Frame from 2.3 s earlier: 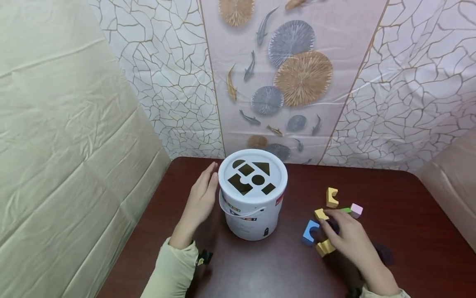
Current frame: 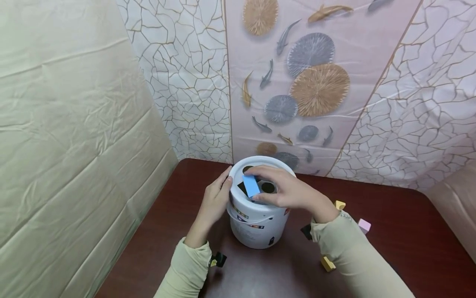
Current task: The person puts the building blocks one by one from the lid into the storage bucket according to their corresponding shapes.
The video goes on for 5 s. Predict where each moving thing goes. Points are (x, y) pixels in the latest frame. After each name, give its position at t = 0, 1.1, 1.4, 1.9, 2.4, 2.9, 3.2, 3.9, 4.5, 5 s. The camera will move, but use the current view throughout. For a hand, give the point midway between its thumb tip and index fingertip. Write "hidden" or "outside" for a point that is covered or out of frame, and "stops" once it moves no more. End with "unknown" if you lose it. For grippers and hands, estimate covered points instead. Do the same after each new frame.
right hand: (254, 186) (249, 189) (251, 187) (257, 187) (250, 188) (252, 183) (271, 183) (326, 216) (327, 227) (326, 223)

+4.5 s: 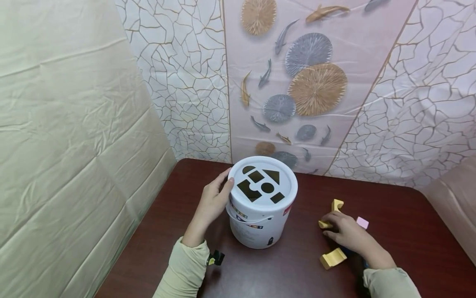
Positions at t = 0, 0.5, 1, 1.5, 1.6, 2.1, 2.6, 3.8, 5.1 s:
yellow half-round block: (324, 224) (323, 221) (312, 181) (262, 163) (258, 161) (246, 165) (244, 166) (247, 164) hidden
right hand: (326, 226) (325, 221) (313, 184) (266, 166) (262, 165) (251, 171) (250, 170) (248, 165) (305, 182)

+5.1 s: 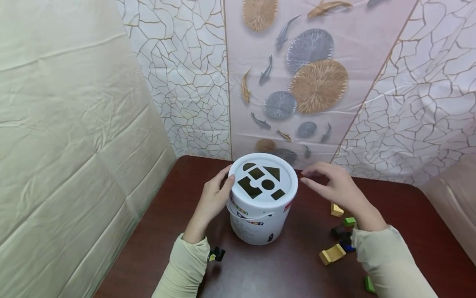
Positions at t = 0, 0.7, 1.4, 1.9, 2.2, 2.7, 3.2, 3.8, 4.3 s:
dark cylinder block: (338, 233) (338, 233) (340, 232) (333, 226) (326, 207) (302, 168) (268, 185) (267, 187) hidden
right hand: (306, 179) (336, 224) (338, 232) (332, 219) (327, 202) (304, 167) (271, 179) stops

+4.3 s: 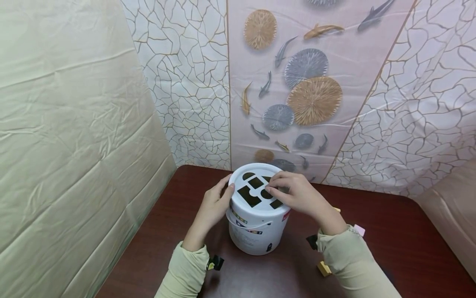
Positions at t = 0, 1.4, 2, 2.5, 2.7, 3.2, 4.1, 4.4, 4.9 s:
yellow arch block: (338, 210) (338, 210) (338, 210) (335, 217) (335, 217) (334, 216) (329, 206) (323, 198) (309, 180)
right hand: (271, 190) (302, 187) (326, 199) (333, 207) (333, 211) (336, 215) (333, 206) (327, 197) (312, 180)

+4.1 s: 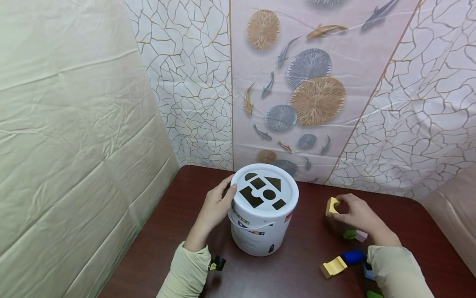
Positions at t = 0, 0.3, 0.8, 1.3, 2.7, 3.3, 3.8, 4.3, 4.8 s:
yellow arch block: (332, 207) (326, 199) (311, 181) (292, 173) (251, 194) (251, 195) hidden hidden hidden
right hand: (336, 207) (330, 198) (315, 181) (297, 175) (256, 194) (255, 194) (256, 192) (266, 190) (289, 188)

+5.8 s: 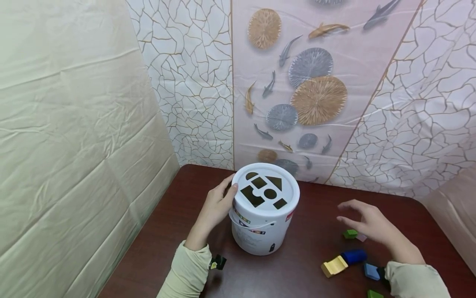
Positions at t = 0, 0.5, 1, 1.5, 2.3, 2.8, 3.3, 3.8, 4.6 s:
small green rectangular block: (350, 234) (350, 234) (349, 234) (345, 232) (315, 195) (301, 178) (283, 190) (281, 198) (279, 202)
right hand: (340, 212) (347, 230) (348, 232) (347, 230) (319, 195) (300, 182) (285, 191) (283, 199) (282, 201)

